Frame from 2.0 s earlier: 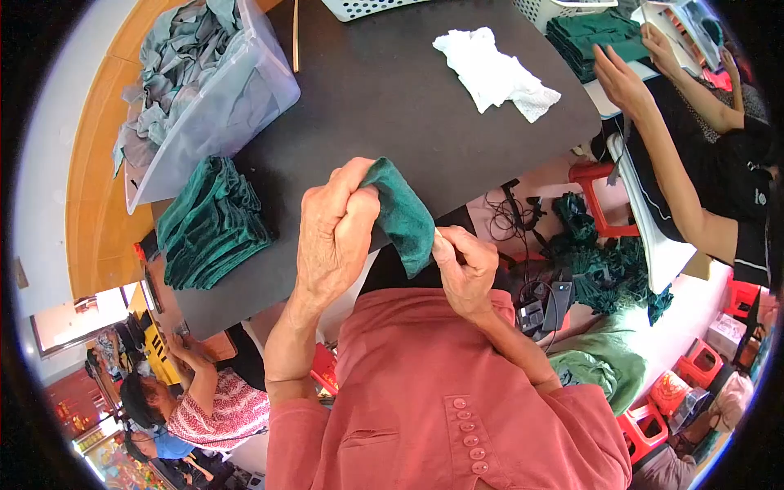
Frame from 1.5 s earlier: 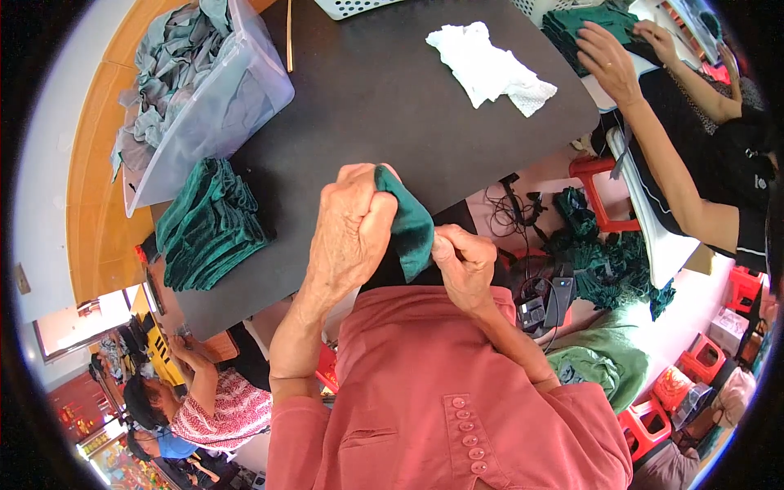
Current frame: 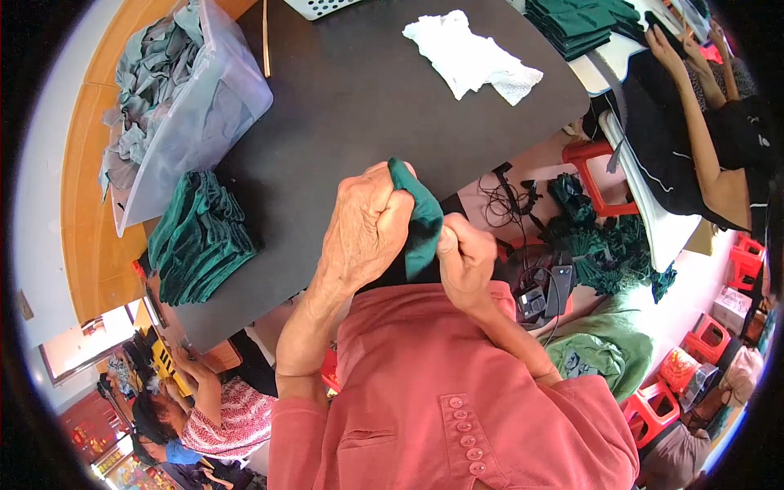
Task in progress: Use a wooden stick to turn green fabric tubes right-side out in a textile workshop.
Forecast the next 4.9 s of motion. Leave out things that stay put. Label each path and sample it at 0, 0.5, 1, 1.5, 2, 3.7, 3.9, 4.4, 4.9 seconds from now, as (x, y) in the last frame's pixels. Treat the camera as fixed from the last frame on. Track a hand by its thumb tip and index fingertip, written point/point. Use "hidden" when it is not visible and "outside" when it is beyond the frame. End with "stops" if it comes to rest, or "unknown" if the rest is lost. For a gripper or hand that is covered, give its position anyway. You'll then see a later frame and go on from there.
green velvet fabric tube: (420, 214) (428, 228) (424, 213) (421, 200) (420, 212) (442, 234) (443, 216) (436, 207) (405, 186)
left hand: (397, 198)/(396, 203) (399, 215)/(392, 219) (393, 194)/(391, 198) (412, 197)/(404, 176) (388, 194)/(412, 192) (421, 202)/(415, 209) (426, 204)/(422, 212) (422, 190)/(411, 197) (377, 163)/(418, 172)
right hand: (433, 229)/(427, 233) (447, 226)/(427, 256) (445, 224)/(440, 243) (448, 223)/(439, 225) (440, 227)/(433, 230) (454, 239)/(435, 271) (458, 217)/(449, 222) (457, 212)/(430, 238) (488, 215)/(479, 204)

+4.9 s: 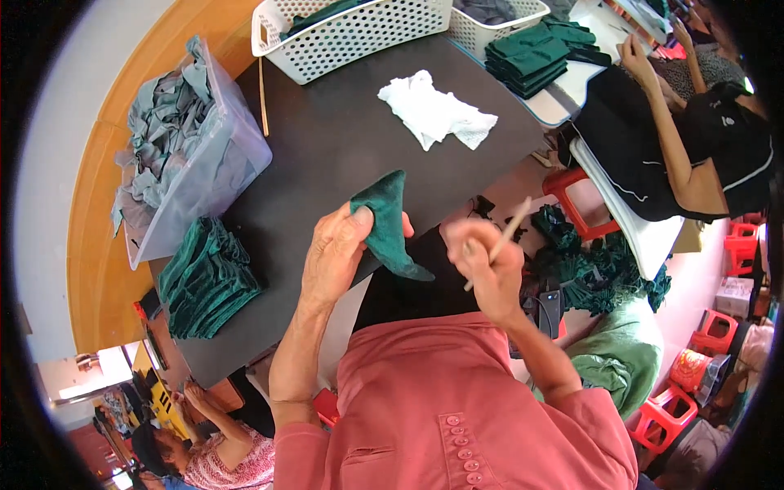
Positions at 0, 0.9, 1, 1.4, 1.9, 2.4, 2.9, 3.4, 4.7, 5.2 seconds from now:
green velvet fabric tube: (386, 224) (379, 237) (373, 237) (368, 208) (364, 192) (306, 278) (173, 296) (131, 337) (211, 297) (207, 294)
pale wooden stick: (499, 244) (408, 144) (382, 158) (422, 107) (426, 87) (293, 197) (187, 220) (124, 304) (241, 270) (327, 231)
left hand: (362, 206)/(397, 213) (352, 181)/(393, 217) (351, 174)/(390, 212) (337, 202)/(387, 226) (342, 234)/(362, 238) (324, 258)/(266, 214) (173, 311)/(168, 293) (119, 313)/(127, 282) (192, 307)/(193, 299) (205, 318)/(199, 306)
right hand: (461, 246)/(453, 237) (384, 159)/(378, 160) (363, 188)/(372, 184) (386, 116)/(396, 121) (403, 97)/(412, 114) (312, 217)/(322, 226) (211, 203)/(209, 202) (121, 290)/(126, 288) (244, 267)/(240, 262) (318, 214)/(311, 199)

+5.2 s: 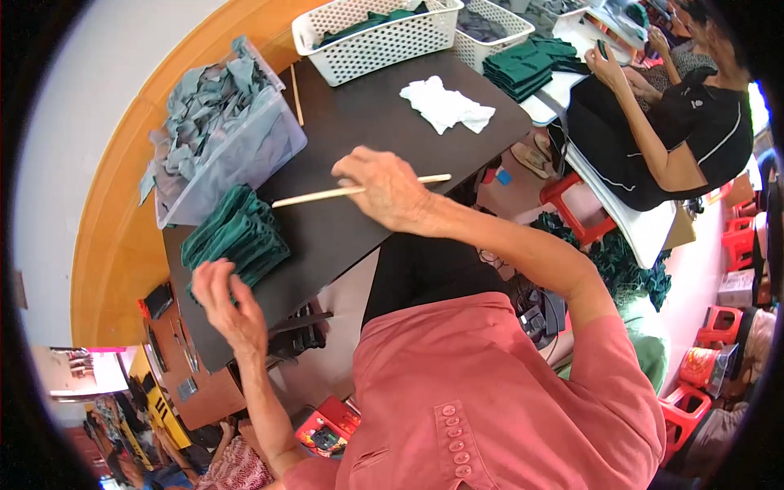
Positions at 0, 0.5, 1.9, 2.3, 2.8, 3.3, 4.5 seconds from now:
pale wooden stick: (361, 190) (397, 134) stops
green fabric tube with grey lining: hidden hidden (306, 153) (396, 202) (368, 201) (391, 189) (417, 210)
left hand: (229, 280)/(227, 265) (378, 200)/(388, 179) (294, 130)/(290, 147) (363, 193)/(379, 196) (357, 200)/(367, 211) (359, 167)/(369, 175) (401, 213)/(397, 214)
right hand: (348, 186)/(344, 173) (407, 113)/(412, 99) (374, 161)/(375, 135) (385, 169)/(373, 170) (377, 190)/(382, 183) (395, 181)/(392, 189) (414, 216)/(412, 216)

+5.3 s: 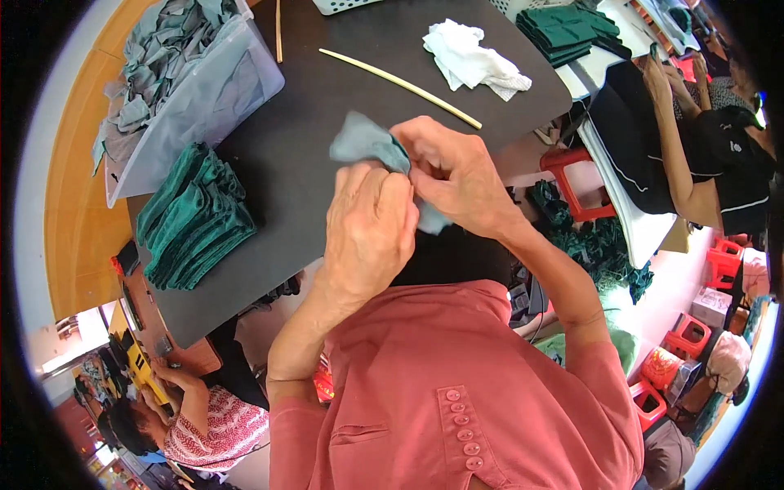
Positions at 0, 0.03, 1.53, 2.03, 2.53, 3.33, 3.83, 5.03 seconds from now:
green fabric tube with grey lining: (390, 159) (393, 163) (396, 171) (400, 173) (404, 168) (423, 165) (402, 173) (403, 179)
left hand: (394, 187)/(394, 179) (396, 189)/(397, 179) (442, 235)/(430, 245) (392, 182)/(409, 206) (376, 161)/(384, 180) (302, 123)/(329, 147) (378, 162)/(382, 195) (390, 165)/(388, 175)
right hand: (406, 171)/(407, 161) (408, 168)/(406, 156) (376, 161)/(359, 120) (381, 166)/(378, 99) (385, 157)/(384, 112) (389, 145)/(386, 117) (380, 156)/(384, 133) (378, 161)/(393, 143)

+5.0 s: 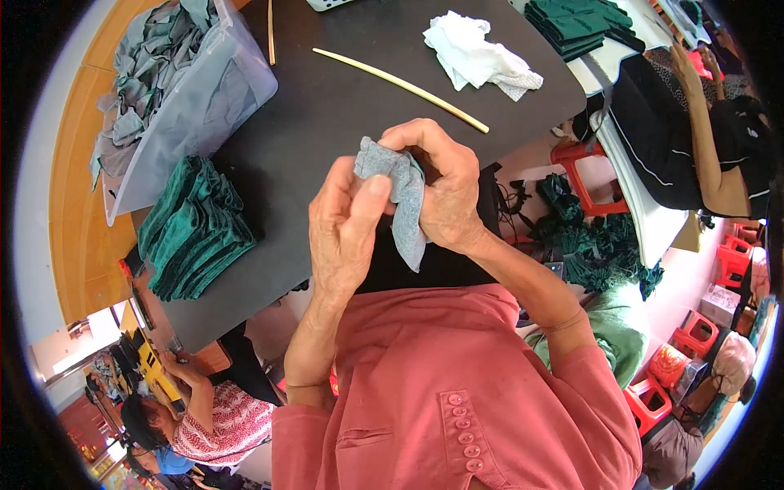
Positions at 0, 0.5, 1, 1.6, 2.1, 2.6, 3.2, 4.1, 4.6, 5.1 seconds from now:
green fabric tube with grey lining: (403, 190) (414, 185) (406, 184) (402, 194) (399, 183) (393, 189) (400, 192) (396, 192) (395, 180) (387, 150)
left hand: (388, 176)/(387, 185) (360, 165)/(365, 162) (381, 177)/(381, 173) (371, 157)/(377, 166) (352, 162)/(368, 163) (356, 169)/(364, 174) (383, 196)/(376, 211) (353, 166)/(359, 157) (387, 191)/(364, 156) (359, 162)/(365, 149)
right hand: (376, 172)/(391, 151) (384, 166)/(400, 143) (382, 164)/(396, 144) (376, 173)/(391, 153) (373, 174)/(387, 154) (373, 170)/(389, 159) (377, 174)/(399, 164) (371, 174)/(374, 146) (372, 163)/(373, 144) (380, 156)/(385, 134)

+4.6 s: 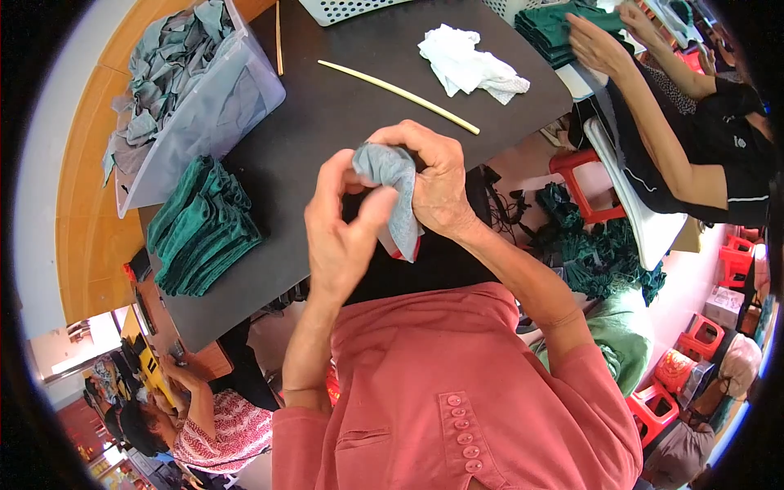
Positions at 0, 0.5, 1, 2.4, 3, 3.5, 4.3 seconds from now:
green fabric tube with grey lining: (393, 179) (386, 152) (395, 161) (358, 175) (365, 162) (387, 183) (349, 196)
left hand: (386, 188)/(365, 156) (361, 163)/(366, 150) (381, 181)/(379, 176) (380, 166)/(383, 157) (339, 175)/(344, 147) (358, 201)/(373, 188) (329, 211)/(356, 201)
right hand: (372, 163)/(373, 146) (380, 158)/(384, 137) (397, 164)/(393, 146) (421, 138)/(332, 113) (398, 143)/(356, 126) (390, 183)/(368, 149) (384, 187)/(354, 152)

